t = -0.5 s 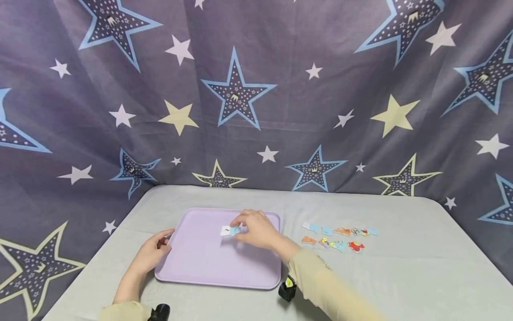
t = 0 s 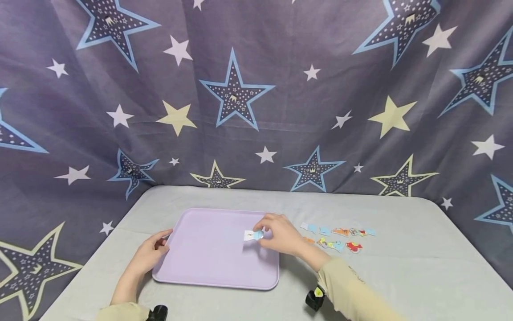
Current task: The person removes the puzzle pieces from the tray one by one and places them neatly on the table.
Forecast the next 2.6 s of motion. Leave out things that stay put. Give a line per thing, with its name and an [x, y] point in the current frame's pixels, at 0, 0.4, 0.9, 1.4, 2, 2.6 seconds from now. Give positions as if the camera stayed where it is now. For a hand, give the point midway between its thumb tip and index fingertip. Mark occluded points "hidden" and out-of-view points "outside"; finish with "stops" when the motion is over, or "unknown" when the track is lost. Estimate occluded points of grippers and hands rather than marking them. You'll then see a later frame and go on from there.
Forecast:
white and blue puzzle piece: [253, 235] [273, 240] [297, 241] [322, 244] [353, 243] hidden
right hand: [251, 235] [272, 239] [295, 241] [320, 244] [350, 244] unknown

